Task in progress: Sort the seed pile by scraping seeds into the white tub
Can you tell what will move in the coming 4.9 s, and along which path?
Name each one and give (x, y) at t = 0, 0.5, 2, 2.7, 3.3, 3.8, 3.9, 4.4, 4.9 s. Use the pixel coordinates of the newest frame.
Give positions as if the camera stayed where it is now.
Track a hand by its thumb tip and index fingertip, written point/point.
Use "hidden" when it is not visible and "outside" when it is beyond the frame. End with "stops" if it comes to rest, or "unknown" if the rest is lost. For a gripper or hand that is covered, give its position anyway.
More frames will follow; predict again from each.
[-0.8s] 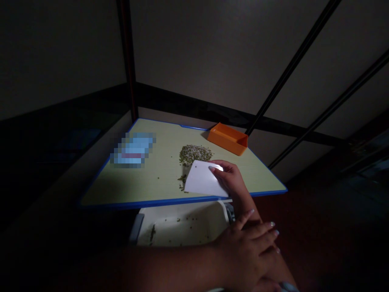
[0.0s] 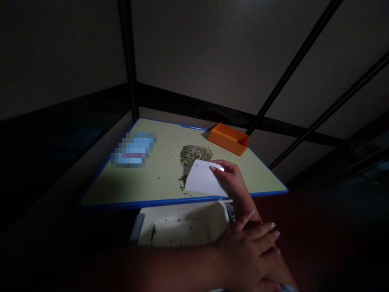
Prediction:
white plastic scraper: (205, 178) (205, 177) (201, 175) (200, 175) (198, 176) (192, 179) (191, 179) (194, 182) (198, 174)
left hand: outside/(279, 250) outside/(279, 251) outside/(280, 251) outside/(281, 249) (282, 288)/(284, 270) (278, 280)/(282, 261) (281, 283)/(282, 263) (280, 288)/(285, 271) outside/(271, 245)
right hand: (211, 168)/(209, 163) (212, 167)/(211, 163) (209, 165)/(208, 161) (207, 165)/(206, 161) (204, 167)/(203, 162) (198, 168)/(195, 163) (197, 168)/(195, 163) (198, 171)/(197, 165) (209, 165)/(208, 160)

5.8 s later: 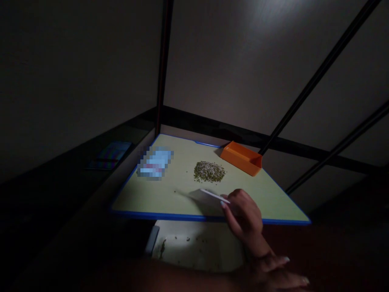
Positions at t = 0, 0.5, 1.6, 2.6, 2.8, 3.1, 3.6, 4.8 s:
white plastic scraper: (214, 195) (196, 199) (197, 171) (186, 186) (192, 192) (193, 200) (205, 212) (203, 195)
right hand: (223, 204)/(221, 200) (211, 212)/(202, 204) (203, 176)/(203, 176) (197, 189)/(190, 189) (202, 194)/(194, 194) (210, 201)/(198, 199) (223, 213)/(211, 211) (211, 183)/(206, 177)

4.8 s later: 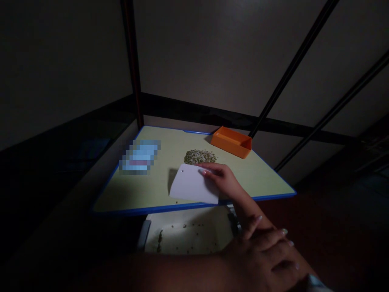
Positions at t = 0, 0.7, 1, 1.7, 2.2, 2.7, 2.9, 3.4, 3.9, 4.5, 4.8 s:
white plastic scraper: (193, 184) (235, 173) (235, 177) (232, 181) (232, 184) (224, 189) (234, 177) (231, 178) (214, 178) (227, 183) (226, 184)
left hand: (297, 291)/(302, 267) (287, 283)/(279, 239) (283, 280)/(279, 240) (278, 280)/(258, 260) (279, 280)/(258, 259) (279, 275)/(257, 262) (284, 284)/(257, 262) stops
right hand: (200, 172)/(195, 166) (244, 164)/(240, 161) (242, 167)/(237, 164) (238, 170)/(232, 168) (236, 173)/(231, 171) (229, 175)/(224, 174) (241, 170)/(236, 167) (238, 170)/(234, 169) (221, 167)/(217, 165) (234, 173)/(228, 170) (232, 172)/(227, 170)

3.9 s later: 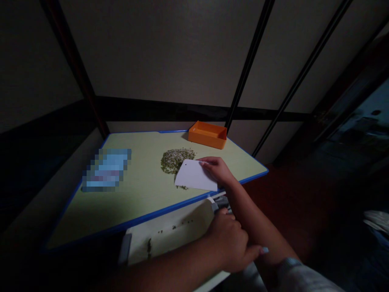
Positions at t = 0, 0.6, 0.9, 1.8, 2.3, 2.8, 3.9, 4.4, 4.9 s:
white plastic scraper: (194, 175) (207, 178) (207, 178) (205, 177) (204, 176) (202, 176) (201, 176) stops
right hand: (199, 164)/(196, 162) (212, 166)/(207, 165) (210, 166)/(206, 165) (210, 165)/(206, 164) (209, 164)/(204, 163) (208, 164)/(204, 163) (204, 165)/(200, 163) stops

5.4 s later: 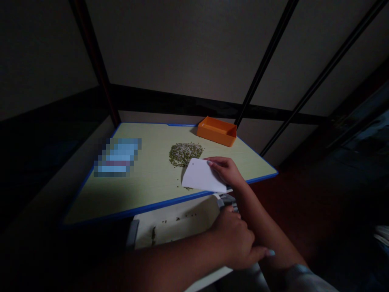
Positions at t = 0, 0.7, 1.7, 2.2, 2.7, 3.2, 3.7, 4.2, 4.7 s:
white plastic scraper: (202, 175) (205, 172) (206, 171) (204, 168) (201, 169) (197, 165) (190, 161) (185, 160) (187, 167)
right hand: (208, 163)/(203, 161) (212, 161)/(207, 159) (214, 160)/(210, 158) (211, 157)/(208, 156) (208, 158)/(206, 157) (204, 154)/(202, 153) (197, 150)/(194, 148) (189, 150)/(187, 148) (191, 155)/(187, 153)

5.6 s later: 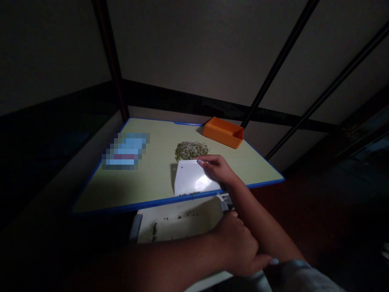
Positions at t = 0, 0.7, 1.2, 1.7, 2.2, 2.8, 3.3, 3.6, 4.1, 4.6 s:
white plastic scraper: (194, 178) (192, 177) (193, 178) (226, 154) (230, 153) (216, 149) (213, 151) (210, 153) (208, 155) (204, 157)
left hand: (275, 268)/(249, 250) (280, 272)/(286, 237) unknown
right hand: (198, 162)/(192, 159) (196, 162)/(190, 158) (198, 163)/(193, 159) (239, 147)/(240, 153) (240, 147)/(242, 152) (225, 142)/(227, 146) (221, 144)/(223, 148) (217, 145)/(219, 149) (216, 146)/(217, 150) (211, 148)/(212, 152)

